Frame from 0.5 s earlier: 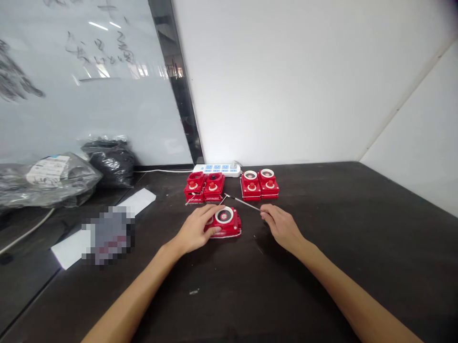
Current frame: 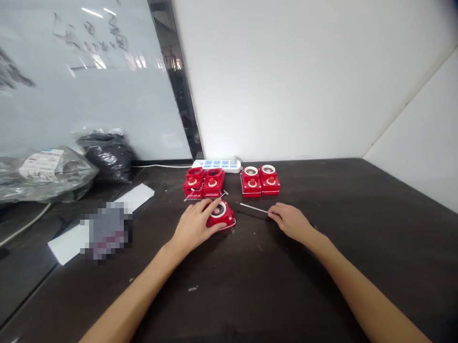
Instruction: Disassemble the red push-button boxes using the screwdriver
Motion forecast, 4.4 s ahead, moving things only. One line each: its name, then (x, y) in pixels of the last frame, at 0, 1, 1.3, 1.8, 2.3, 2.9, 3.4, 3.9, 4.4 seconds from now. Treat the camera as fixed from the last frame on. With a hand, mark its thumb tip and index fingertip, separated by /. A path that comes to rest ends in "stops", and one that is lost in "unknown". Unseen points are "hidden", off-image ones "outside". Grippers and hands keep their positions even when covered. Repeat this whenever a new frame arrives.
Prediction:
red push-button box with white ring: (218, 216) (237, 227) stops
black and yellow screwdriver: (270, 212) (285, 231) (274, 226) (270, 213) (287, 224) stops
thin white wire: (221, 196) (215, 213) (215, 212) (214, 200) (234, 216) (236, 206) (237, 210) stops
left hand: (223, 223)/(221, 200) (219, 211)/(213, 212) (214, 214)/(213, 216) (215, 200)/(216, 200) (230, 215)/(231, 211) (234, 206)/(236, 205) (239, 208)/(239, 209) (238, 206)/(241, 205) (241, 208)/(241, 205)
right hand: (271, 213)/(270, 218) (245, 235)/(239, 213) (270, 227)/(265, 216) (265, 201)/(264, 205) (250, 219)/(246, 220) (255, 214)/(254, 219) (254, 217)/(248, 212) (251, 214)/(245, 214) (247, 210)/(242, 211)

